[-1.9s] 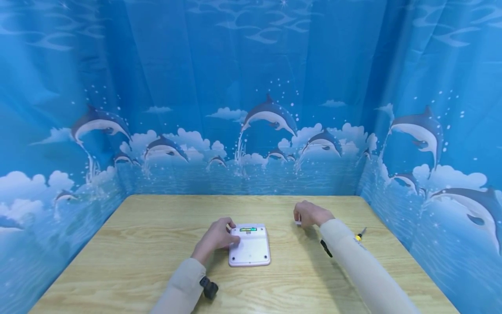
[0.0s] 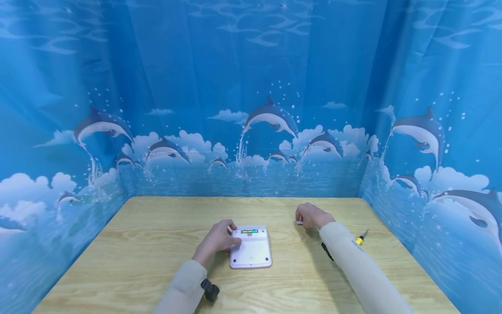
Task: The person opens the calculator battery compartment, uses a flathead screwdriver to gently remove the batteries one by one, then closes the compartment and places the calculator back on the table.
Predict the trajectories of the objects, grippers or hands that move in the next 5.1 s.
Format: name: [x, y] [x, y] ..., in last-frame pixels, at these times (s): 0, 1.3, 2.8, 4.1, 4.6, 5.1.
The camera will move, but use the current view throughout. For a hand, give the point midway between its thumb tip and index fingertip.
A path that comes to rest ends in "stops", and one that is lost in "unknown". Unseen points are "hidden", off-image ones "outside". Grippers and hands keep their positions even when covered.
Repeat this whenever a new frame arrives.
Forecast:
right hand: [300, 225] [299, 224] [323, 225] [357, 237] [353, 234] [350, 237]

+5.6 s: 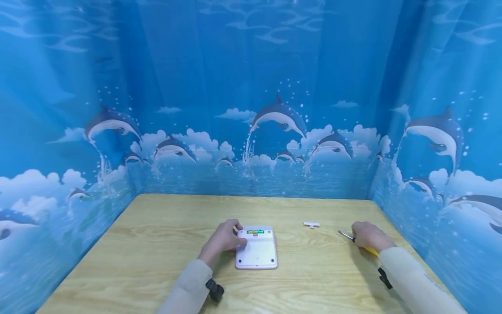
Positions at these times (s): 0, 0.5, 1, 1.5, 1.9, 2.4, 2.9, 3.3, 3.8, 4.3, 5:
yellow-handled flathead screwdriver: [361, 243] [353, 236] [344, 233] [335, 228] [326, 224] [316, 221] [303, 222] [293, 221] [285, 221] [280, 220] [277, 219]
right hand: [358, 240] [351, 236] [343, 234] [331, 230] [321, 225] [311, 223] [297, 224] [287, 225] [281, 226] [278, 224] [276, 223]

